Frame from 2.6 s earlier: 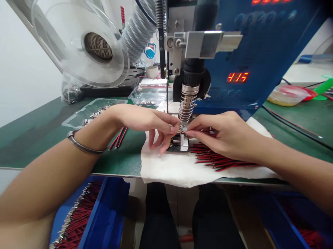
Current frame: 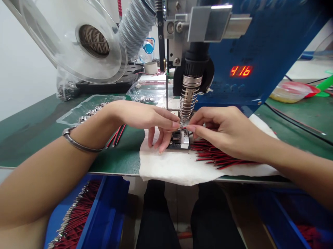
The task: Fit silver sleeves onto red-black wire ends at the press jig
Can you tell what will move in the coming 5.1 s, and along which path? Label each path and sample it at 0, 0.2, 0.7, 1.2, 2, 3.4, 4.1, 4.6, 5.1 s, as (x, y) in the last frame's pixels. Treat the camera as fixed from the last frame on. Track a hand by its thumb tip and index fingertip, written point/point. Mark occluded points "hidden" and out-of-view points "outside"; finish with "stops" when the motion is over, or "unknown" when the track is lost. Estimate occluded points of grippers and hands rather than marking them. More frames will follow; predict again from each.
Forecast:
left hand: (185, 134)/(174, 144) (182, 131)/(170, 144) (179, 136)/(168, 140) (183, 134)/(168, 144) (185, 132)/(168, 144) (183, 132)/(167, 140) (183, 128)/(167, 142) stops

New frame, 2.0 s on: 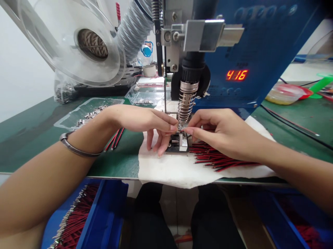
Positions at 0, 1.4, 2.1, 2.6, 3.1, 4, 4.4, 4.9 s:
red-black wire: (185, 129) (185, 128) (186, 127) (185, 127) (185, 127) (196, 129) stops
left hand: (184, 136)/(166, 148) (181, 135)/(165, 143) (181, 132)/(166, 146) (181, 132)/(166, 149) (183, 135)/(166, 147) (183, 136)/(167, 143) (183, 137)/(166, 144) (190, 139)/(166, 144)
right hand: (184, 129)/(189, 136) (185, 129)/(189, 137) (182, 130)/(187, 135) (181, 130)/(187, 136) (181, 131)/(188, 137) (189, 131)/(181, 138) stops

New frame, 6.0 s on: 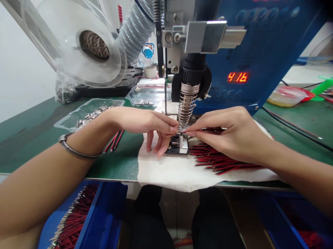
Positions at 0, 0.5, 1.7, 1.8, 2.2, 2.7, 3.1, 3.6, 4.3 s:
left hand: (183, 137)/(167, 151) (183, 137)/(167, 152) (184, 138)/(170, 146) (184, 138)/(172, 145) (185, 138)/(173, 144) (186, 137)/(176, 145) (184, 137)/(177, 144) (190, 140)/(169, 151) (190, 141)/(168, 150)

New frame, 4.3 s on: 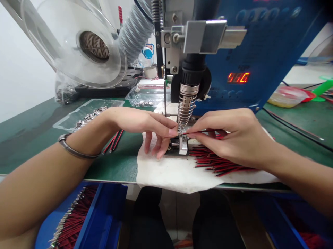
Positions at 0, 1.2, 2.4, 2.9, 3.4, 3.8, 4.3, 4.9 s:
red-black wire: (200, 132) (203, 139) (200, 133) (198, 131) (188, 134) stops
silver sleeve: (178, 134) (179, 142) (179, 135) stops
left hand: (190, 142)/(167, 151) (185, 162)/(165, 144) (184, 144)/(167, 152) (182, 147)/(167, 153) (181, 137)/(167, 152) (181, 146)/(166, 153) (180, 145)/(166, 152) (182, 140)/(166, 153)
right hand: (193, 132)/(186, 139) (195, 136)/(194, 149) (192, 134)/(187, 141) stops

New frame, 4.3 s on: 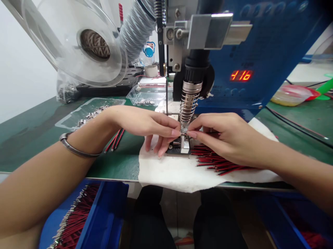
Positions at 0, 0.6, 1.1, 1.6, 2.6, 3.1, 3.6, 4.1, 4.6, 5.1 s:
left hand: (182, 143)/(168, 151) (183, 139)/(168, 152) (174, 128)/(153, 128) (178, 136)/(166, 126) (178, 138)/(160, 125) (179, 130)/(161, 124) (179, 129)/(161, 124) (179, 129)/(160, 123) (176, 123)/(163, 124) (175, 123)/(163, 124)

